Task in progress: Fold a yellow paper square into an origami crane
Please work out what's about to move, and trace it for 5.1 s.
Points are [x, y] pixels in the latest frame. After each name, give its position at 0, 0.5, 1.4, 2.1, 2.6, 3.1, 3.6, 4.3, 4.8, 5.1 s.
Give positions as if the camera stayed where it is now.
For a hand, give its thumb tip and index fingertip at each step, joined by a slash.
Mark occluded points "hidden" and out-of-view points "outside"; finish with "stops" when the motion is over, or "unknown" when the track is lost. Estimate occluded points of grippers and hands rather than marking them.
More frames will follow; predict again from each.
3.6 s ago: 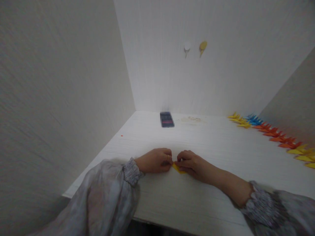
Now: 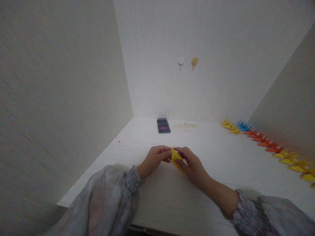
yellow origami paper: [176, 159] [175, 161] [172, 165] [172, 165] [173, 161] [172, 163] [173, 165] [172, 165] [170, 161] [170, 160]
left hand: [173, 152]/[174, 152] [171, 150]/[173, 153] [170, 151]/[171, 156] [169, 151]/[171, 155] [170, 150]/[171, 155] [171, 151]/[172, 155] [171, 151]/[172, 156] [172, 152]/[171, 156] [169, 148]/[169, 152] [168, 147]/[168, 151]
right hand: [177, 159]/[173, 150] [176, 161]/[171, 152] [175, 166]/[167, 154] [174, 165]/[165, 154] [175, 154]/[172, 156] [173, 155]/[170, 157] stops

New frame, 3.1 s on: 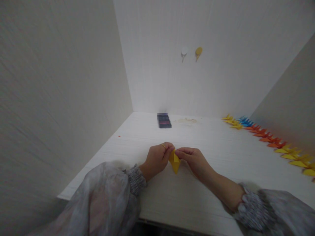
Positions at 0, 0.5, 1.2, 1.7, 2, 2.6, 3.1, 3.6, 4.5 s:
right hand: [176, 152]/[173, 154] [177, 152]/[177, 156] [175, 155]/[175, 156] [175, 154]/[175, 156] [175, 154]/[175, 155] [174, 154]/[175, 155] [174, 156]/[175, 154] [177, 152]/[178, 158] [173, 158]/[177, 160]

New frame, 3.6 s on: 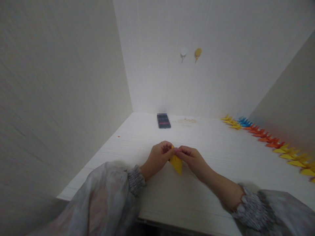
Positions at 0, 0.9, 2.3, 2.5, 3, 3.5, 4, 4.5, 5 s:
yellow origami paper: [176, 163] [177, 164] [178, 156] [178, 154] [180, 157] [179, 159] [178, 155] [177, 150] [175, 157]
left hand: [176, 149]/[174, 151] [175, 147]/[172, 155] [171, 142]/[172, 152] [171, 142]/[172, 151] [178, 152]/[175, 157] [179, 158]/[176, 158] [178, 152]/[174, 152] [177, 150]/[177, 144] [179, 154]/[174, 154]
right hand: [175, 152]/[176, 157] [172, 157]/[176, 160] [179, 155]/[178, 149] [179, 153]/[182, 145] [181, 154]/[183, 147] [179, 155]/[183, 147] [181, 148]/[182, 142] [178, 155]/[177, 150] [181, 156]/[181, 158]

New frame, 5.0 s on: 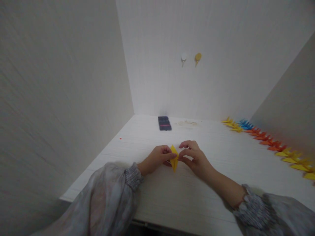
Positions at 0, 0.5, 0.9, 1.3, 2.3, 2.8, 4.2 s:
left hand: [178, 155]/[173, 155] [171, 158]/[177, 153] [169, 158]/[175, 153] [174, 160]/[178, 158] [177, 156]/[174, 146] [177, 154]/[172, 148] [169, 157]/[170, 158]
right hand: [180, 157]/[180, 159] [182, 163]/[176, 162] [180, 164]/[178, 165] [178, 169]/[179, 172] [180, 157]/[180, 155] [179, 154]/[177, 154] [177, 157]/[175, 159]

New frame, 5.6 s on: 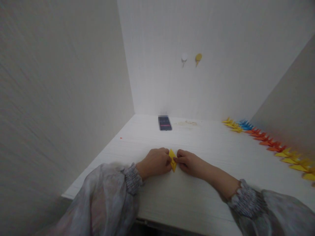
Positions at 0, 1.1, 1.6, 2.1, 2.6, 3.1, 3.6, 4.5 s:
yellow origami paper: [172, 161] [173, 160] [174, 156] [172, 146] [179, 152] [175, 146] [176, 149] [176, 153]
left hand: [171, 164]/[169, 164] [172, 161]/[167, 163] [174, 153]/[172, 151] [171, 144]/[168, 142] [178, 156]/[175, 148] [175, 148]/[169, 147] [176, 148]/[172, 146] [176, 151]/[173, 146]
right hand: [181, 164]/[174, 165] [177, 162]/[175, 162] [178, 151]/[177, 152] [178, 149]/[176, 147] [184, 146]/[182, 142] [180, 149]/[184, 139] [182, 147]/[183, 140] [180, 152]/[181, 147]

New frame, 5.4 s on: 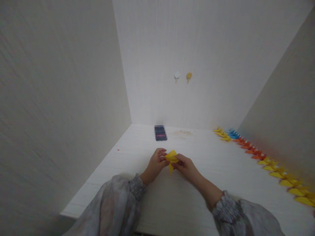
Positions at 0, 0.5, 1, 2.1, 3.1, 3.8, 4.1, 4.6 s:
yellow origami paper: [171, 159] [170, 160] [170, 160] [176, 161] [177, 165] [171, 154] [170, 152] [173, 155]
left hand: [171, 162]/[166, 151] [169, 159]/[166, 152] [170, 159]/[168, 155] [171, 161]/[173, 155] [173, 163]/[173, 161] [166, 152]/[166, 152] [169, 154]/[167, 149] [170, 157]/[168, 153]
right hand: [173, 164]/[170, 160] [175, 165]/[168, 160] [176, 165]/[168, 161] [176, 164]/[172, 160] [175, 166]/[173, 168] [172, 161]/[170, 159] [173, 159]/[172, 158] [173, 159]/[174, 163]

